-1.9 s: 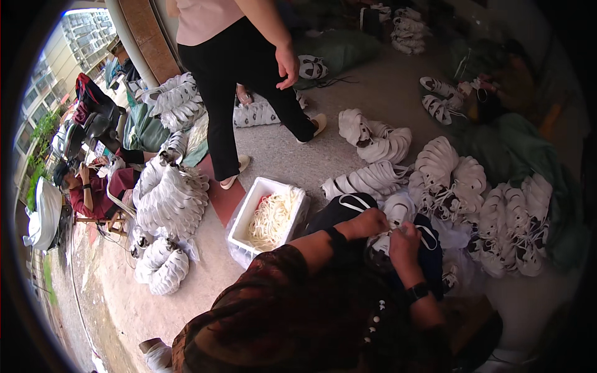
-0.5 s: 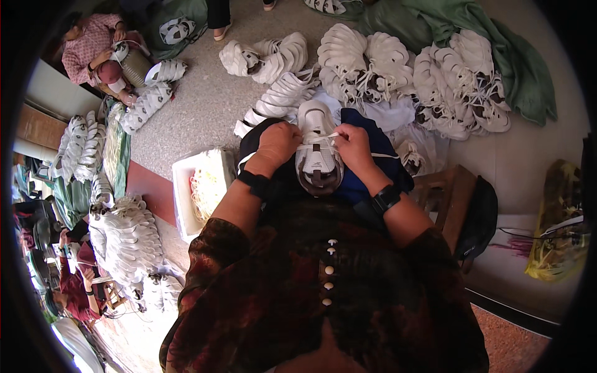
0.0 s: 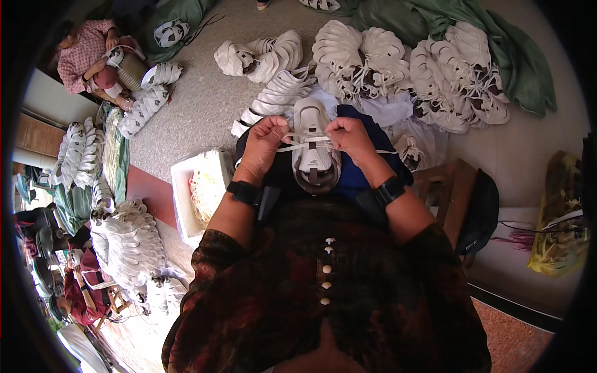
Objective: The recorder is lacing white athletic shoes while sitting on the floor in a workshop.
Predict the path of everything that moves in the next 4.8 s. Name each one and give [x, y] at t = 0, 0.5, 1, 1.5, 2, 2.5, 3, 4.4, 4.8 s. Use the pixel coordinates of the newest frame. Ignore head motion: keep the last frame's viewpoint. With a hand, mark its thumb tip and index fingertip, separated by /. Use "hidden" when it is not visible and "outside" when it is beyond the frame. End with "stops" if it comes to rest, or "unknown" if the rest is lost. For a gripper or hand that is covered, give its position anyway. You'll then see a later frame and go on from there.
left hand: [287, 127]/[288, 126] [296, 147]/[286, 128] [268, 157]/[266, 148] [302, 140]/[298, 129] [301, 132]/[300, 128] [293, 145]/[298, 137] [302, 136]/[301, 134] stops
right hand: [327, 136]/[326, 135] [340, 143]/[339, 135] [381, 150]/[384, 140] [333, 146]/[330, 130] [329, 138]/[333, 133] [317, 148]/[319, 139] [323, 138]/[326, 137] [331, 140]/[324, 137] [330, 135]/[324, 131]

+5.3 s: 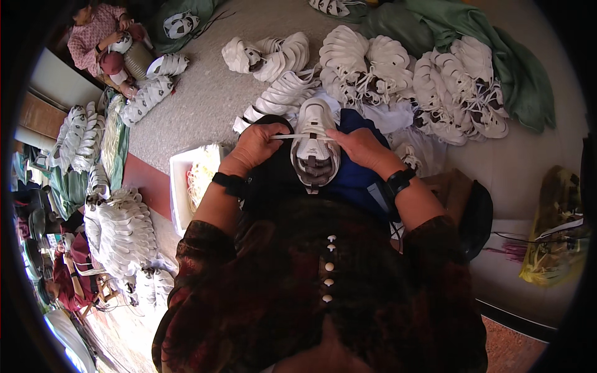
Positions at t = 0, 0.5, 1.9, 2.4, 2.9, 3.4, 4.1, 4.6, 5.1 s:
white sneaker upper: [315, 144] [316, 143] [312, 144] [312, 140] [314, 144] [320, 141] [323, 137] [322, 133] [318, 131]
white shoelace: [311, 136] [318, 136] [313, 135] [325, 129] [317, 135] [308, 136] [314, 136] [310, 132] [308, 131]
left hand: [279, 144]/[286, 133] [185, 170]/[187, 169] [294, 141]/[291, 144] [323, 146]/[321, 147] [291, 178]/[287, 177] [292, 137]/[291, 134] [306, 137]/[298, 138] [303, 144]/[300, 144] [296, 141]/[297, 140]
right hand: [340, 144]/[335, 141] [453, 141]/[451, 140] [328, 138]/[328, 136] [329, 150]/[331, 146] [336, 145]/[336, 144] [309, 145]/[311, 145] [315, 146]/[311, 142] [310, 144]/[310, 143] [308, 144]/[307, 142]

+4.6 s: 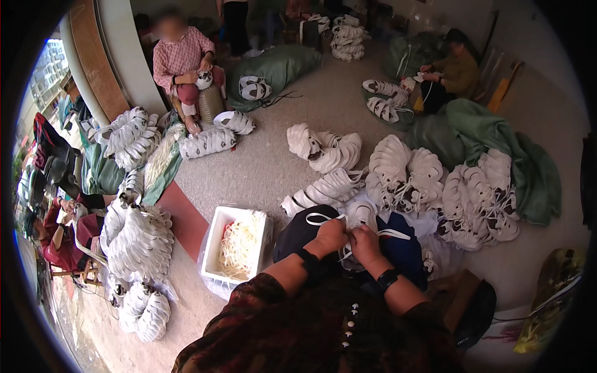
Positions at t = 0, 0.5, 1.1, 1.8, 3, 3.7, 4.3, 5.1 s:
white shoelace: [354, 226] [352, 224] [364, 228] [365, 235] [369, 236] [360, 235] [354, 231] [358, 231]
left hand: [345, 234]/[343, 233] [340, 230]/[340, 230] [340, 231]/[338, 230] [348, 240]/[344, 238] [345, 226]/[344, 224] [275, 232]/[274, 231] [321, 245]/[317, 247] [347, 239]/[350, 239]
right hand: [351, 235]/[352, 235] [349, 235]/[349, 234] [404, 219]/[401, 219] [382, 237]/[383, 240] [399, 246]/[397, 244] [413, 253]/[415, 256] [369, 235]/[374, 240] [363, 243]/[369, 244]

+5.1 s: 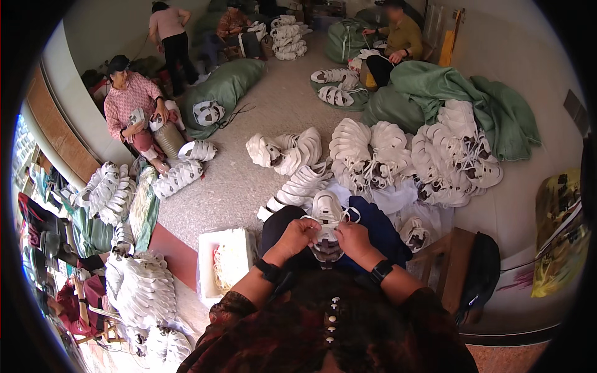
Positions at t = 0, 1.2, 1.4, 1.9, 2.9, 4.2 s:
white shoelace: [326, 222] [308, 219] [307, 220] [320, 220] [328, 223] [332, 221]
left hand: [317, 232]/[320, 232] [262, 219]/[264, 217] [274, 223]/[276, 223] [311, 224]/[310, 222] [310, 233]/[307, 220] [303, 228]/[304, 228]
right hand: [336, 232]/[342, 231] [318, 232]/[322, 231] [315, 233]/[318, 233] [323, 236]/[322, 232] [332, 263]/[330, 259] [337, 260]/[332, 256]

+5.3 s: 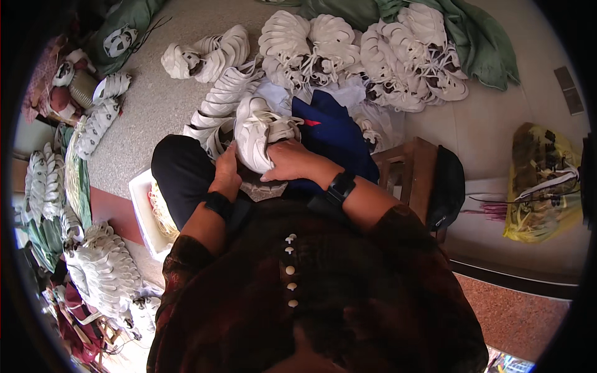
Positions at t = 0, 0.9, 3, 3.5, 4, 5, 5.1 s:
white sneaker upper: [263, 135] [396, 108] [372, 127] stops
white shoelace: [275, 124] [414, 111] [376, 127] stops
white sneaker upper with string: [220, 142] [220, 142] [220, 142] [242, 140] [242, 121] [276, 68] [277, 68]
nested white sneaker uppers: [201, 129] [201, 129] [214, 134] [200, 140] [200, 140] [203, 131] [204, 132]
left hand: [234, 142]/[243, 140] [265, 138]/[261, 130] [206, 146]/[202, 142] [228, 154]/[209, 151] [217, 127]/[208, 127] [202, 111]/[184, 122] [199, 117]/[178, 130]
right hand: [270, 181]/[273, 160] [391, 126]/[393, 119] [330, 118]/[331, 105] [321, 112]/[322, 98] [244, 118]/[242, 106] [271, 69]/[272, 61] [273, 68]/[274, 60]

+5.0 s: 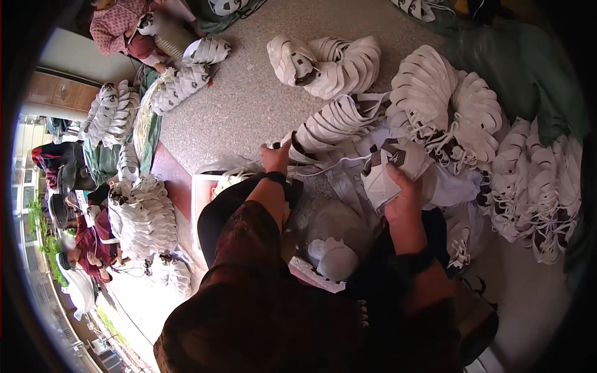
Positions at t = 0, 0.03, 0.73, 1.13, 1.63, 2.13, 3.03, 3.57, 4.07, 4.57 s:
white sneaker upper with string: [396, 172] [398, 173] [382, 181] [385, 180] [416, 198] [433, 262] [355, 258] [349, 263] [346, 250] [341, 234]
nested white sneaker uppers: [292, 150] [293, 151] [306, 167] [300, 161] [271, 94] [249, 85] [280, 190] [310, 209] [336, 213] [338, 225]
left hand: [295, 142]/[271, 142] [289, 145]/[262, 147] [289, 165]/[280, 166] [278, 153]/[263, 152] [224, 98]/[194, 74] [151, 162]/[97, 148] [251, 294]/[252, 246] [291, 311]/[297, 259] [316, 297]/[335, 283] [328, 287]/[348, 275]
right hand: [389, 168]/[395, 148] [392, 168]/[398, 149] [379, 179]/[378, 160] [381, 179]/[383, 161] [418, 215]/[431, 180] [416, 321]/[445, 273] [339, 291]/[350, 264] [327, 278]/[331, 247] [412, 267]/[416, 265] [346, 259]/[359, 239]

